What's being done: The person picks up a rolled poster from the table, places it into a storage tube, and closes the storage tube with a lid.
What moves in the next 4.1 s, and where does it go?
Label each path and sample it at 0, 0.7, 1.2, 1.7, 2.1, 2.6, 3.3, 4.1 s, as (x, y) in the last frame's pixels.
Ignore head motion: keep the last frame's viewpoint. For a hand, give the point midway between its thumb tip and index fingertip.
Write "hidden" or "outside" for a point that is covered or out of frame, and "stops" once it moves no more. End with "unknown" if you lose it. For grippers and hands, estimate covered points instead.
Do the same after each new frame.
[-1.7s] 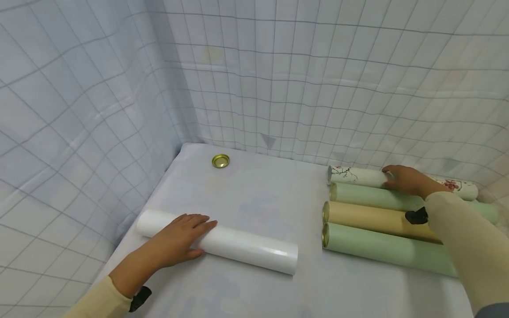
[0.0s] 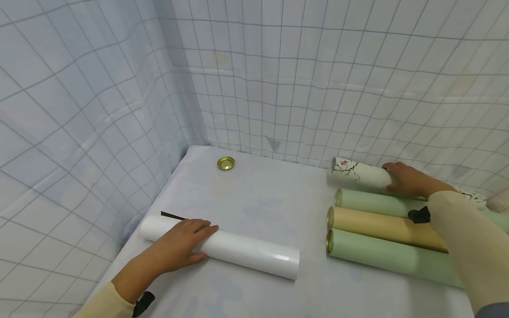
rolled white poster: (220, 246) (219, 246) (220, 244) (222, 243) (221, 244) (219, 240) (231, 228) hidden
white floral storage tube: (409, 184) (412, 185) (423, 196) (424, 197) (425, 198) (431, 199) (449, 221) (465, 250)
left hand: (204, 242) (206, 243) (208, 241) (210, 239) (209, 240) (209, 238) (219, 228) unknown
right hand: (373, 178) (371, 181) (379, 190) (380, 191) (380, 190) (385, 192) (406, 214) (419, 245)

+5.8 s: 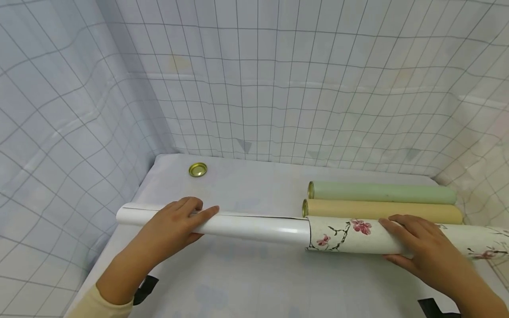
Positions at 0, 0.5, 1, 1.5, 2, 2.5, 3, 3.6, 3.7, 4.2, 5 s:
rolled white poster: (216, 224) (213, 225) (212, 226) (213, 230) (211, 231) (219, 232) (235, 235) (241, 232) (241, 232) (240, 231) (245, 231)
white floral storage tube: (416, 239) (413, 240) (411, 242) (411, 242) (409, 244) (403, 244) (401, 245) (409, 245) stops
left hand: (201, 222) (200, 223) (201, 225) (205, 232) (207, 233) (215, 233) (228, 235) (194, 227) (187, 226) (174, 223) (185, 225)
right hand: (374, 239) (371, 241) (369, 243) (368, 243) (365, 245) (359, 246) (353, 246) (361, 247) stops

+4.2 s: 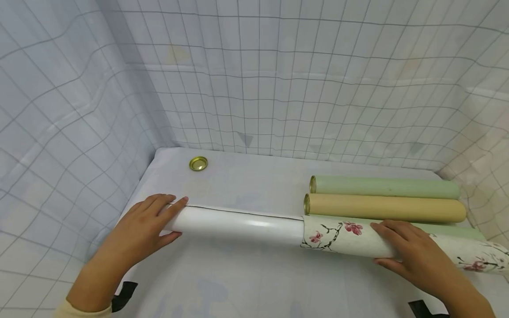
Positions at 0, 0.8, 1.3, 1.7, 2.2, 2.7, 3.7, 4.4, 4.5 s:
rolled white poster: (241, 226) (246, 227) (259, 230) (266, 232) (273, 235) (277, 235) (267, 236) (261, 236) (260, 236)
white floral storage tube: (412, 243) (412, 243) (412, 244) (406, 245) (405, 244) (401, 243) (394, 244) (390, 243) (388, 243)
left hand: (174, 218) (186, 220) (197, 223) (204, 228) (209, 231) (216, 232) (226, 235) (231, 236) (233, 236)
right hand: (365, 244) (365, 245) (363, 245) (356, 247) (355, 246) (351, 246) (344, 246) (339, 245) (338, 245)

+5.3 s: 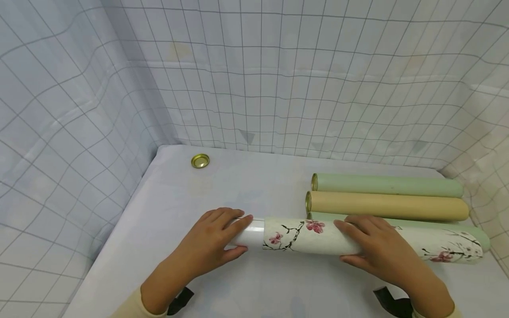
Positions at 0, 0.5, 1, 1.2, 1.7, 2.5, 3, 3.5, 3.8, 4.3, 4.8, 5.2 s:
rolled white poster: (254, 233) (253, 233) (249, 232) (249, 232) (251, 232) (255, 232) (256, 230) (257, 229) (259, 226) (261, 228) (263, 222) hidden
left hand: (241, 234) (242, 234) (223, 231) (223, 231) (230, 233) (246, 234) (252, 232) (253, 230) (255, 227) (255, 228) (253, 222) (255, 220)
right hand: (329, 241) (328, 240) (334, 240) (333, 240) (332, 241) (328, 239) (326, 235) (323, 234) (326, 234) (328, 236) (327, 232) (326, 230)

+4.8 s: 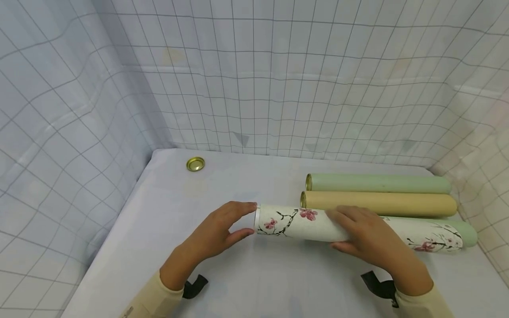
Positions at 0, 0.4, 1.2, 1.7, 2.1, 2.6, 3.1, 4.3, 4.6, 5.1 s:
white floral storage tube: (364, 229) (361, 228) (363, 221) (372, 227) (377, 234) (373, 234) (372, 233) (371, 232) (369, 232) (362, 231)
gold metal lid: (196, 164) (196, 164) (196, 164) (196, 164) (198, 163) (199, 164) (199, 163) (199, 168) (203, 168) (208, 173)
left hand: (247, 221) (249, 219) (225, 186) (187, 171) (189, 167) (194, 167) (195, 166) (190, 165) (195, 167) (208, 174)
right hand: (319, 229) (318, 227) (321, 221) (330, 227) (334, 232) (332, 233) (331, 232) (331, 232) (329, 232) (322, 232)

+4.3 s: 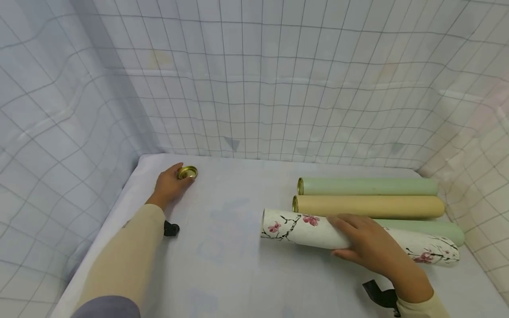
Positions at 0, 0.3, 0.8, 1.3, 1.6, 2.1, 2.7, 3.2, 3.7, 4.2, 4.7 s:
white floral storage tube: (362, 236) (360, 236) (353, 235) (351, 233) (353, 234) (353, 235) (354, 234) (352, 232) (350, 229) (348, 232) (347, 233)
gold metal lid: (188, 173) (192, 174) (197, 179) (214, 196) (219, 199) (221, 200) (225, 205) (230, 215) (234, 222) (236, 233) (232, 235)
left hand: (179, 170) (185, 171) (198, 179) (216, 198) (220, 202) (221, 202) (222, 207) (228, 216) (232, 224) (234, 234) (232, 237)
right hand: (322, 237) (320, 236) (313, 237) (312, 235) (313, 236) (313, 236) (314, 235) (315, 232) (314, 232) (312, 235) (310, 236)

